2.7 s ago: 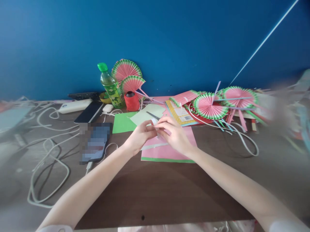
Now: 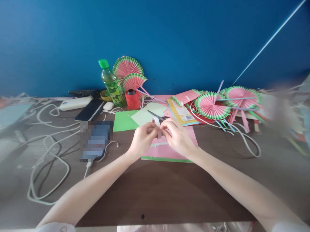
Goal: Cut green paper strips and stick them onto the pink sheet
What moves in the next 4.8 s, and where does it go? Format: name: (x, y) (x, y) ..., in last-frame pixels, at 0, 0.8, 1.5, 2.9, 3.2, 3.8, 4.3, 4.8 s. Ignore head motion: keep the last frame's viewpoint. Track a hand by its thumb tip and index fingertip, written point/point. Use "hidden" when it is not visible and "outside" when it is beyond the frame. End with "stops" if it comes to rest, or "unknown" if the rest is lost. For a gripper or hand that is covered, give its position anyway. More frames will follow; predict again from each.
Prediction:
roll of white tape: (157, 127) (157, 125) (152, 124) (149, 128) stops
black scissors: (158, 117) (158, 117) (161, 119) (177, 129) (177, 130) (177, 129) (178, 130) (191, 114)
left hand: (158, 129)/(158, 132) (160, 132)/(162, 128) (156, 127)/(155, 125) (153, 130)/(154, 127) (154, 130)/(155, 128) (155, 130)/(155, 127) (155, 134)/(158, 131) (152, 125)/(156, 122)
right hand: (164, 130)/(162, 133) (162, 128)/(163, 129) (168, 120)/(168, 119) (185, 136)/(176, 134) (183, 136)/(176, 133) (184, 136)/(175, 133) (187, 134)/(178, 133) (188, 117)/(190, 116)

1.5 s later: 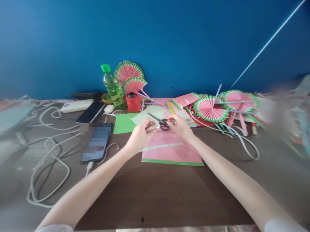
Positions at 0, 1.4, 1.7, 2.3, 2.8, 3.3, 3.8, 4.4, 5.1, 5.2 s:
roll of white tape: (153, 126) (149, 130) (149, 131) (149, 131) (149, 132) (149, 131) (155, 127) (156, 129) stops
black scissors: (161, 122) (177, 132) (177, 132) (177, 131) (178, 132) (191, 116) (188, 117) (183, 117) stops
left hand: (156, 130)/(155, 128) (154, 133)/(155, 130) (154, 133)/(156, 130) (155, 133)/(156, 129) (156, 136)/(159, 134) (153, 128)/(156, 125) (157, 127)/(159, 125) (158, 128)/(156, 128) (157, 125)/(154, 127) (157, 125)/(155, 127)
right hand: (168, 123)/(168, 121) (184, 139)/(176, 136) (183, 138)/(176, 136) (184, 138)/(175, 135) (186, 136)/(178, 135) (188, 120)/(189, 119) (175, 118)/(171, 118) (159, 126)/(161, 129) stops

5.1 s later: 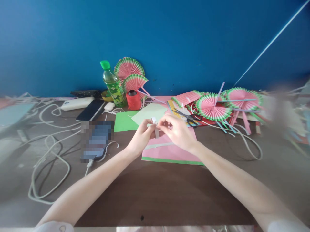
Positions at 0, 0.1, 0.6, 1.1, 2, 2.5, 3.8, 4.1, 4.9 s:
roll of white tape: (155, 128) (156, 128) (157, 128) (157, 129) (159, 130) (136, 122) stops
left hand: (157, 124)/(154, 125) (157, 123)/(155, 125) (161, 127)/(161, 123) (160, 127)/(161, 122) (161, 131)/(167, 129) (144, 126)/(146, 124) (182, 140)/(177, 145) (178, 140)/(177, 145) (179, 141)/(178, 143)
right hand: (159, 126)/(161, 129) (159, 126)/(161, 129) (161, 123)/(163, 125) (161, 128)/(161, 131) (165, 124)/(168, 112) (169, 116)/(172, 115) (183, 125)/(185, 129) (182, 127)/(185, 129) (185, 136)/(189, 137)

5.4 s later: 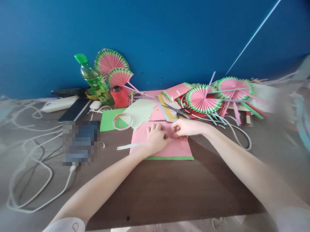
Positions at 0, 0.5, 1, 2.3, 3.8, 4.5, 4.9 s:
pale green paper strip: (144, 144) (144, 143) (147, 138) (146, 134) (145, 145) (145, 146) (144, 149)
left hand: (168, 138)/(168, 140) (169, 138)/(167, 140) (163, 131)/(165, 134) (166, 123)/(167, 127) (165, 131)/(167, 135) (165, 136)/(167, 141) (165, 138)/(168, 143)
right hand: (174, 138)/(176, 135) (174, 139)/(177, 135) (168, 129)/(173, 133) (169, 122)/(169, 125) (172, 130)/(168, 131) (170, 135)/(169, 134) (170, 136)/(172, 135)

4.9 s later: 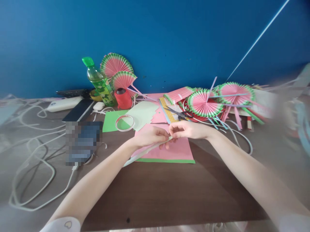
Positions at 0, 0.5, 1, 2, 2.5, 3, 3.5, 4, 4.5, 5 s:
left hand: (167, 140)/(170, 145) (167, 140)/(171, 145) (169, 139)/(169, 145) (166, 135)/(167, 139) (167, 133)/(167, 136) (165, 131)/(164, 134) (165, 128)/(164, 130) (164, 131)/(164, 130) stops
right hand: (172, 138)/(174, 137) (170, 137)/(173, 137) (170, 138)/(172, 137) (168, 133)/(169, 136) (167, 129)/(171, 133) (171, 121)/(174, 127) (167, 127)/(164, 127) (167, 129)/(165, 132) stops

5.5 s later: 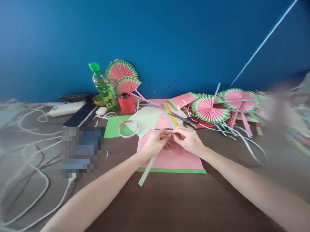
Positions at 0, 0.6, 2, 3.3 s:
pale green paper strip: (153, 160) (152, 160) (154, 154) (159, 148)
left hand: (170, 138)/(171, 137) (170, 139)/(172, 140) (168, 134)/(169, 130) (171, 135)/(171, 138)
right hand: (174, 135)/(171, 137) (173, 136)/(173, 139) (186, 122)/(181, 125) (178, 124)/(180, 128)

